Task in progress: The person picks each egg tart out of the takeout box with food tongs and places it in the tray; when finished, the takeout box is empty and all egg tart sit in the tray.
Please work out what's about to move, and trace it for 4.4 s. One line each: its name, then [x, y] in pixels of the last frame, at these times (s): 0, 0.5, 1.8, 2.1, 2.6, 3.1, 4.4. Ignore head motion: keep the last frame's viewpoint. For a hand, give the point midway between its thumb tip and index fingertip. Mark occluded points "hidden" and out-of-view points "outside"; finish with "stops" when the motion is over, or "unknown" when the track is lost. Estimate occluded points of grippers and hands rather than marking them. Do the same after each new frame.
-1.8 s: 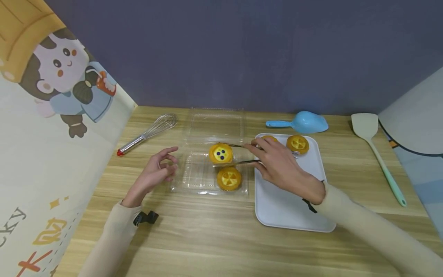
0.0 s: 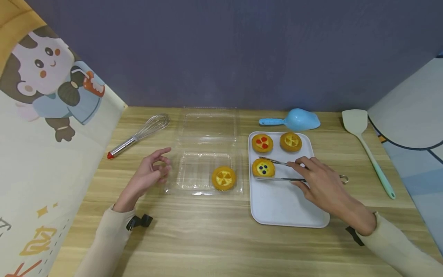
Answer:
metal food tongs: [296, 172] [296, 172] [278, 166] [257, 168] [252, 169] [245, 160] [243, 159]
egg tart with yellow fruit pieces: [224, 178] [224, 178] [224, 178] [224, 178] [224, 178] [216, 166] [215, 162]
right hand: [294, 175] [294, 175] [274, 169] [254, 171] [247, 173] [239, 163] [239, 160]

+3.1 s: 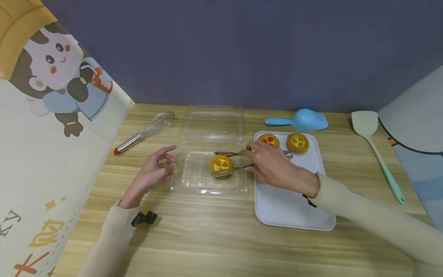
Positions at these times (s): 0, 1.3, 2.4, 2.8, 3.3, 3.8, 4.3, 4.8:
metal food tongs: [251, 160] [248, 158] [255, 157] [288, 154] [324, 162] [338, 178] [340, 180] [340, 182]
egg tart with yellow fruit pieces: [221, 165] [221, 161] [223, 158] [248, 146] [285, 150] [299, 166] [301, 168] [301, 169]
right hand: [245, 162] [244, 160] [252, 159] [282, 156] [322, 164] [336, 180] [337, 183] [337, 184]

